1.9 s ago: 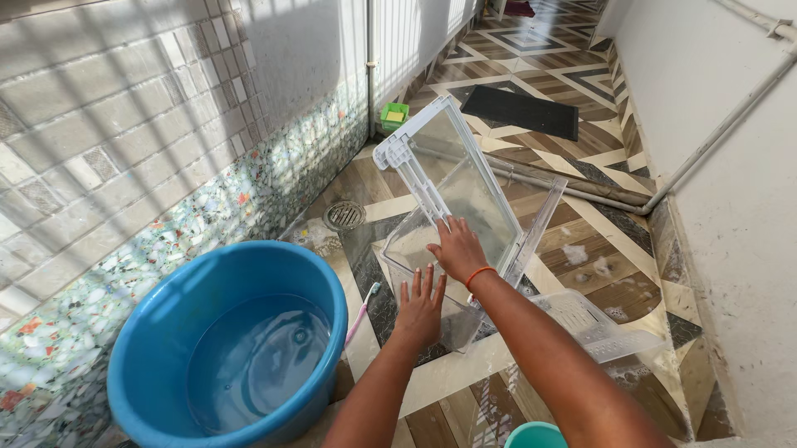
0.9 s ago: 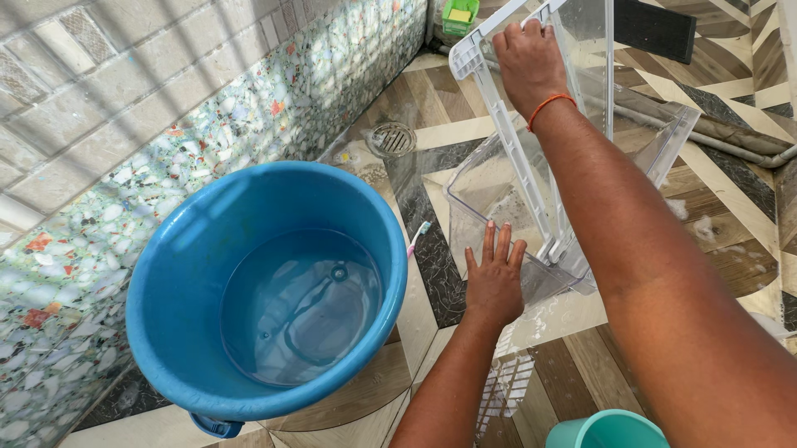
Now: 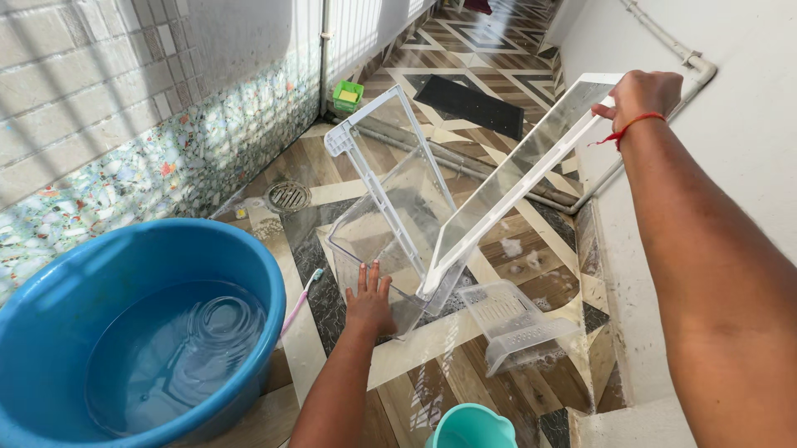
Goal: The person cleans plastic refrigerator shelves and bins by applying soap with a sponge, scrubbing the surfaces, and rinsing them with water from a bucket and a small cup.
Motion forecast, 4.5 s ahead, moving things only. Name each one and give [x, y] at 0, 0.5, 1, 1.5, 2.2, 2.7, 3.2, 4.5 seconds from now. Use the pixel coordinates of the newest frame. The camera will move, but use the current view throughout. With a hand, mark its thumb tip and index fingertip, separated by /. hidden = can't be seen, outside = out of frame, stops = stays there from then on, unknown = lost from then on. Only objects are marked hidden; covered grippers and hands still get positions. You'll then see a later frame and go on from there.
white-framed glass fridge shelf: [521, 177] [574, 225] outside outside outside outside outside outside
teal plastic mug: [473, 429] [473, 429] [473, 429] [473, 429] [473, 429] [518, 364] [484, 361] outside
left hand: [388, 325]/[386, 277] [466, 347]/[479, 370] outside outside outside outside outside outside
right hand: [625, 83]/[623, 85] outside [577, 356]/[572, 349] [464, 386]/[476, 384] [521, 389]/[518, 379] [537, 329]/[533, 326] [438, 367]/[439, 363] outside

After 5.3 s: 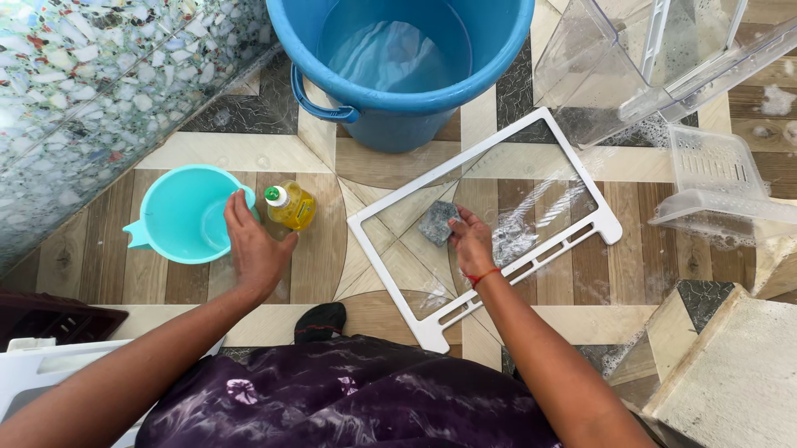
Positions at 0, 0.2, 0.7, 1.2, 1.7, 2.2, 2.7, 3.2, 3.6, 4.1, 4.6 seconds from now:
yellow dish soap bottle: [291, 207] [291, 207] [296, 203] [364, 210] [379, 252] [384, 238] [313, 168] [301, 168] stops
grey-green scrub pad: [437, 223] [439, 224] [425, 228] [410, 214] [428, 208] [438, 206] [447, 188] [541, 158] [434, 160] [432, 153] [543, 143]
left hand: [296, 234]/[238, 189] [278, 230]/[247, 183] [306, 218]/[291, 189] [357, 232]/[362, 200] [421, 238]/[405, 246] [425, 228]/[412, 236] [317, 185]/[316, 154] [356, 243]/[321, 221] [394, 210]/[373, 187] [390, 216]/[371, 191] [385, 215]/[372, 188]
right hand: [451, 220]/[452, 207] [453, 221]/[457, 208] [432, 221]/[433, 213] [413, 217]/[414, 205] [422, 220]/[428, 211] [429, 220]/[435, 211] [408, 214]/[431, 184] [501, 159]/[539, 145] [410, 196]/[419, 163] [399, 192]/[414, 160] [508, 141]/[541, 127]

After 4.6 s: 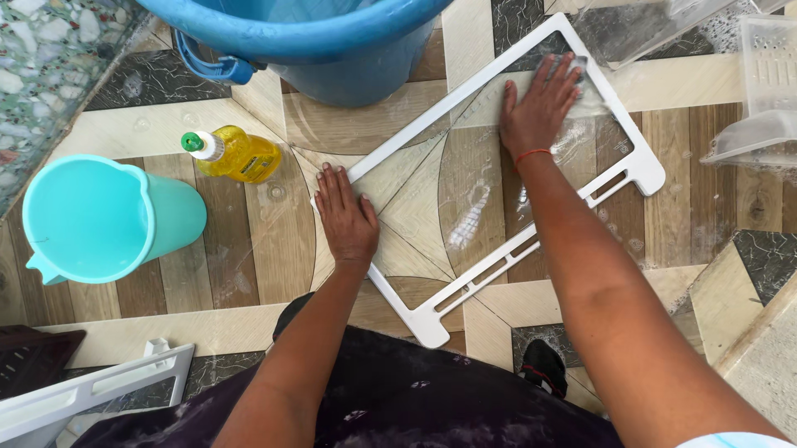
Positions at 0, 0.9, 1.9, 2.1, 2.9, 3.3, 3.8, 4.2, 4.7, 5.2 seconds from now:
grey-green scrub pad: [558, 77] [505, 116] [547, 40] [578, 89] [515, 58] [551, 31] [566, 135] [475, 80] [546, 47] [492, 80]
left hand: [363, 199]/[341, 169] [411, 213]/[377, 178] [404, 210]/[378, 174] [403, 212]/[375, 175] [404, 210]/[377, 173] [403, 211]/[376, 174] [404, 214]/[377, 176] [405, 212]/[376, 175] [399, 215]/[366, 182] [396, 213]/[364, 180]
right hand: [511, 78]/[556, 50] [460, 136]/[492, 100] [511, 76]/[530, 31] [548, 120]/[567, 76] [483, 85]/[511, 43] [514, 69]/[535, 22] [521, 133]/[569, 113] [435, 115]/[457, 75] [504, 71]/[531, 36] [446, 108]/[476, 72]

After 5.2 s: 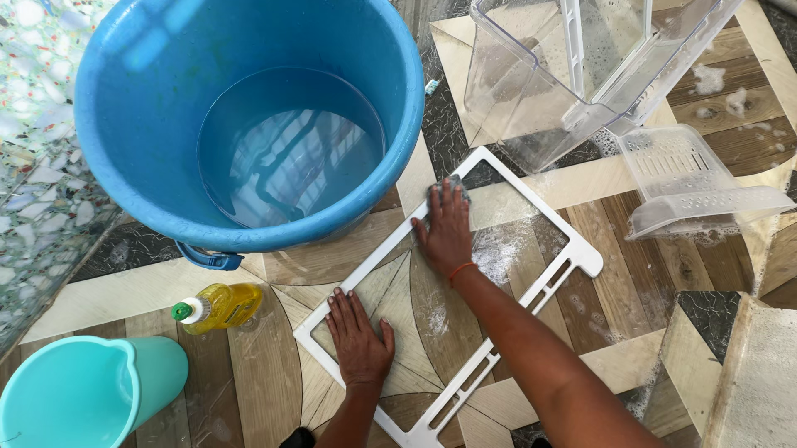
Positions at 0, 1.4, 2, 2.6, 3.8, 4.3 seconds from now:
grey-green scrub pad: [450, 192] [417, 216] [401, 230] hidden hidden [508, 277]
left hand: [380, 319]/[347, 292] [457, 338]/[444, 299] [336, 321]/[315, 297] [315, 311]/[312, 296] [395, 320]/[363, 292] [399, 316]/[368, 285]
right hand: [414, 217]/[435, 186] [398, 231]/[404, 199] [377, 248]/[385, 215] [378, 366]/[357, 334] [412, 345]/[414, 304] [483, 290]/[502, 258]

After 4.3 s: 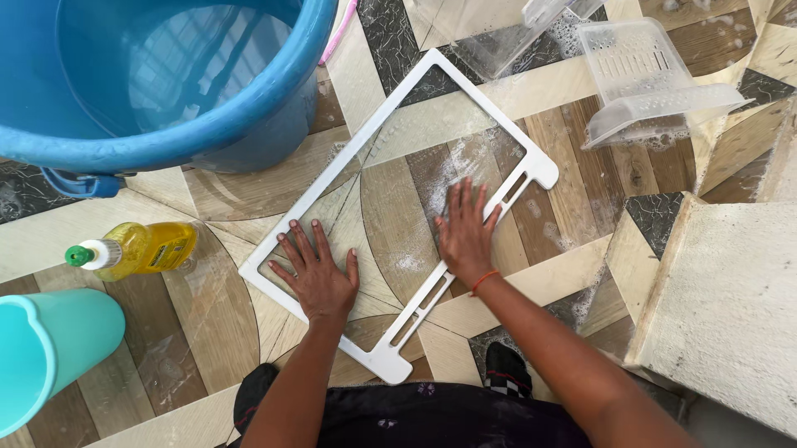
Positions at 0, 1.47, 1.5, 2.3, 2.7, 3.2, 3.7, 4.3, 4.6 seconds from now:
grey-green scrub pad: [463, 202] [391, 113] [390, 111] hidden hidden hidden hidden hidden hidden
left hand: [352, 250]/[315, 222] [357, 253]/[319, 225] [357, 254]/[319, 225] [258, 231]/[256, 221] [196, 244]/[237, 233] [186, 251]/[229, 247] [195, 253]/[237, 252] [204, 264]/[231, 264] [315, 257]/[264, 242]
right hand: [438, 217]/[457, 183] [354, 155]/[359, 115] [369, 136]/[378, 97] [280, 282]/[266, 241] [321, 350]/[308, 312] [283, 216]/[288, 181] [264, 298]/[250, 263] [253, 293]/[236, 256] [368, 333]/[364, 291]

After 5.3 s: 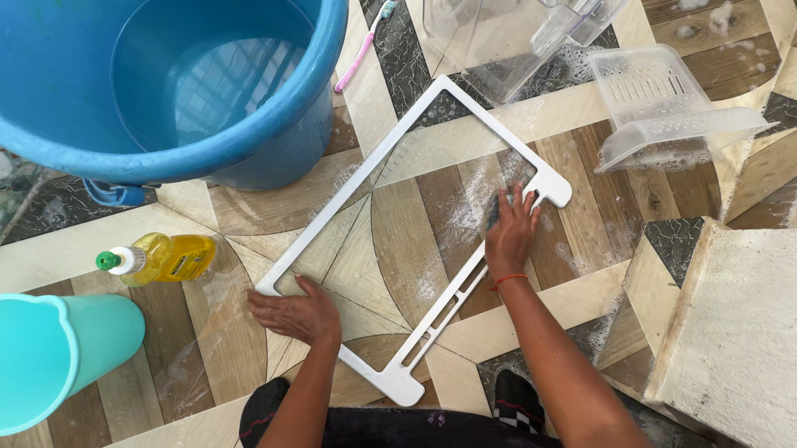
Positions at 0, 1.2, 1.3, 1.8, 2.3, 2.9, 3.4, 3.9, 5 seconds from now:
white-framed glass fridge shelf: [408, 239] [448, 204] [471, 186] [490, 237] [473, 264] [458, 275] [446, 271] [455, 274] [462, 267]
grey-green scrub pad: [501, 209] [636, 143] [663, 139] [675, 195] [637, 264] [606, 269] [550, 219] [454, 218] hidden
left hand: [302, 274]/[245, 292] [155, 250]/[183, 246] [148, 252]/[177, 238] [272, 295]/[293, 244] [329, 294]/[337, 304] [302, 255]/[320, 276] [311, 256]/[324, 283] [327, 267]/[329, 290] [319, 259]/[336, 286]
right hand: [504, 215]/[501, 189] [655, 130]/[637, 141] [685, 132]/[664, 117] [701, 197]/[673, 195] [652, 252]/[642, 264] [618, 256]/[612, 243] [539, 212]/[568, 197] [443, 216]/[468, 187] [327, 339]/[323, 301]

